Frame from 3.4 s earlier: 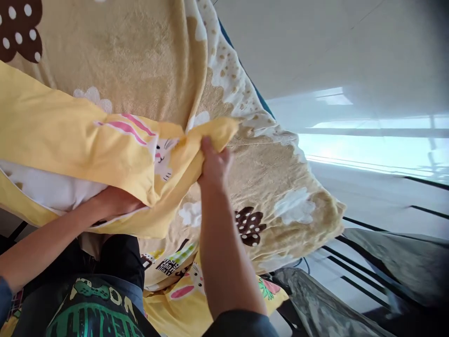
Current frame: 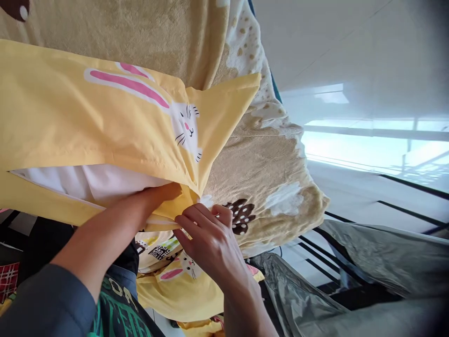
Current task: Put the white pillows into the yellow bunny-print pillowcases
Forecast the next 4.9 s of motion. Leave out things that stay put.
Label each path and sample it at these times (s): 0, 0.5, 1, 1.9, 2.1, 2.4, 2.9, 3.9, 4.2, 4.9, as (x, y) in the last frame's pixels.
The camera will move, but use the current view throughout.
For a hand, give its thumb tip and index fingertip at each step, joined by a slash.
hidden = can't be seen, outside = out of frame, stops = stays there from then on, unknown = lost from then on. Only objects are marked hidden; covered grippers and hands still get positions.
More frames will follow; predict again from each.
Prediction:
yellow bunny-print pillowcase: (102, 131) (102, 130) (85, 130) (97, 139) (110, 128) (110, 121) (108, 128) (106, 132) (111, 129) (121, 112)
white pillow: hidden hidden (76, 174) (90, 155) (99, 156) (100, 144) (103, 142) (97, 154) (98, 146) hidden
right hand: (179, 216)/(180, 230) (179, 212)/(178, 221) (189, 182)/(186, 176) (220, 151)/(203, 160) (229, 155)/(214, 162) (141, 91)/(149, 55) (208, 119)/(209, 113) (180, 177)/(184, 168) (226, 116)/(207, 114) (222, 180)/(212, 176)

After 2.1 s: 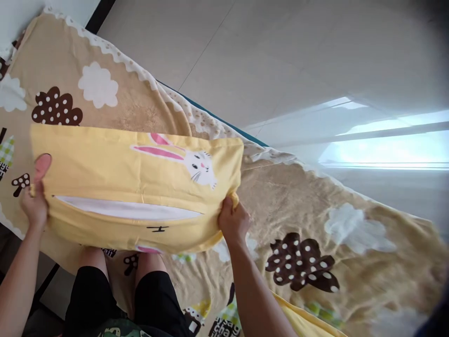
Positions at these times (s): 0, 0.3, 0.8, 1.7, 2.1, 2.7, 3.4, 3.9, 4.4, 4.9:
yellow bunny-print pillowcase: (135, 189) (135, 186) (132, 187) (130, 189) (135, 189) (140, 175) (142, 177) (143, 173) (146, 166) (145, 161)
white pillow: (130, 209) (131, 201) (130, 198) (126, 207) (129, 202) hidden hidden hidden hidden hidden
left hand: (37, 186)/(38, 188) (122, 163)/(125, 146) (81, 158)/(79, 151) (54, 205)/(51, 200) (53, 144)/(60, 149) unknown
right hand: (234, 198)/(228, 205) (150, 168)/(151, 151) (205, 171)/(206, 167) (204, 222)/(206, 212) (214, 171)/(202, 169) (239, 220)/(231, 218) (200, 203)/(207, 193) (158, 141)/(162, 129) (199, 158)/(210, 148) (198, 162)/(208, 153)

